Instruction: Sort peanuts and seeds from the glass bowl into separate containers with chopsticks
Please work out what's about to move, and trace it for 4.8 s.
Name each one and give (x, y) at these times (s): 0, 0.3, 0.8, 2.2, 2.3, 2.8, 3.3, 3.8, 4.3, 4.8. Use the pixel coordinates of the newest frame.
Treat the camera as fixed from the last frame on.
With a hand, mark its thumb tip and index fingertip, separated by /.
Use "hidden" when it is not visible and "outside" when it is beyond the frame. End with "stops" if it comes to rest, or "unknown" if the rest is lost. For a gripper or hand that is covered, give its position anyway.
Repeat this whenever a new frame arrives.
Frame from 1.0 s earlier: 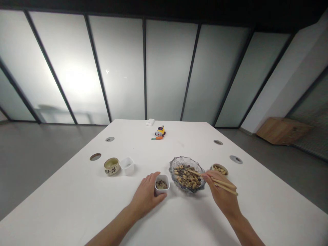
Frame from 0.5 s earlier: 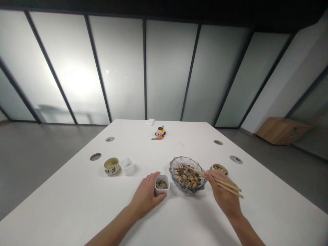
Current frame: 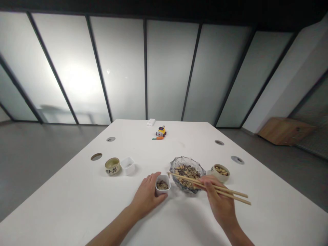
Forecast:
pair of wooden chopsticks: (209, 187) (216, 183) (212, 182) (207, 183) (214, 182) (212, 181) (216, 181) (214, 180) stops
right hand: (206, 179)/(200, 182) (209, 177)/(206, 178) (204, 177)/(202, 179) (208, 176)/(201, 180) (209, 175)/(204, 178) (203, 177)/(202, 178) (210, 175)/(206, 176) (207, 176)/(204, 178) stops

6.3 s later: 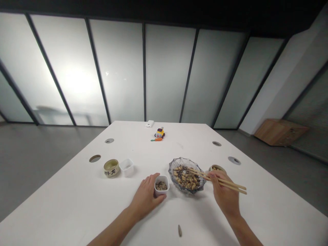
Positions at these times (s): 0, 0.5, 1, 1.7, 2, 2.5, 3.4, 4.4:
pair of wooden chopsticks: (216, 180) (212, 180) (214, 180) (209, 182) (215, 194) (203, 205) (200, 203) (199, 191)
sunflower seed: (180, 230) (180, 230) (180, 230) (180, 230) (180, 230) (180, 230) (174, 218) (170, 203)
right hand: (212, 173)/(208, 175) (205, 174)/(202, 176) (206, 174)/(203, 175) (209, 176)/(204, 179) (214, 182)/(211, 193) (199, 192)/(202, 202) (197, 188)/(199, 199) (196, 180)/(196, 188)

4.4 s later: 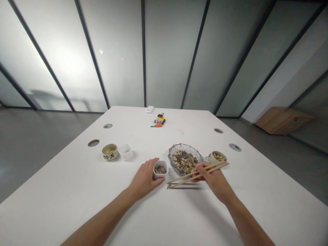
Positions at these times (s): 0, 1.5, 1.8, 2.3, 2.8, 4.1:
pair of wooden chopsticks: (198, 175) (214, 167) (215, 167) (217, 167) (209, 170) hidden
right hand: (196, 165)/(195, 172) (206, 161)/(205, 164) (206, 161)/(204, 164) (209, 159)/(206, 161) (206, 163)/(202, 168) unknown

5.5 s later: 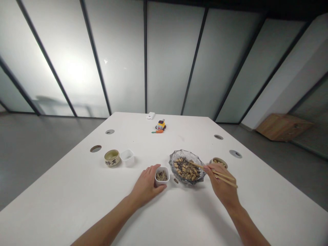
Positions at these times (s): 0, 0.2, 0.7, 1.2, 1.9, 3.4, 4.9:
pair of wooden chopsticks: (214, 174) (212, 174) (217, 173) (218, 183) (203, 197) (213, 173) (216, 177)
right hand: (205, 168)/(204, 169) (203, 169)/(204, 171) (209, 166)/(207, 168) (212, 174)/(208, 183) (193, 188)/(191, 196) (207, 169)/(204, 170) (205, 170)/(203, 171)

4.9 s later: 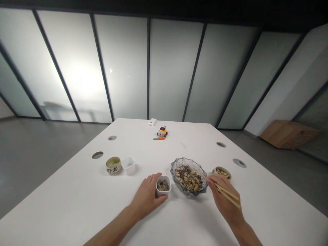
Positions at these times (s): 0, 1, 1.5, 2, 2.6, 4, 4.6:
pair of wooden chopsticks: (219, 189) (213, 187) (213, 186) (214, 186) (211, 189) (219, 186) (205, 209)
right hand: (207, 181)/(206, 181) (212, 181)/(206, 185) (205, 181)/(203, 182) (205, 180)/(203, 182) (201, 183)/(199, 184) (213, 179)/(209, 183) (192, 203)/(193, 209)

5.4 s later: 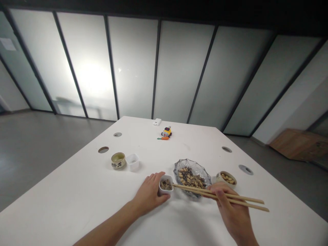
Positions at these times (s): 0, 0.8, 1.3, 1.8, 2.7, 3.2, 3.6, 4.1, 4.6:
pair of wooden chopsticks: (219, 195) (225, 193) (237, 193) (214, 193) (222, 186) (219, 188) (217, 188) (212, 191) (223, 188)
sunflower seed: hidden hidden (195, 172) (170, 179) hidden hidden hidden hidden hidden
right hand: (215, 188)/(210, 194) (216, 185)/(214, 188) (229, 183)/(223, 185) (213, 187)/(208, 190) (213, 180)/(211, 180) (208, 182)/(207, 182) (208, 182)/(207, 184) (210, 184)/(206, 188) (216, 181)/(213, 183)

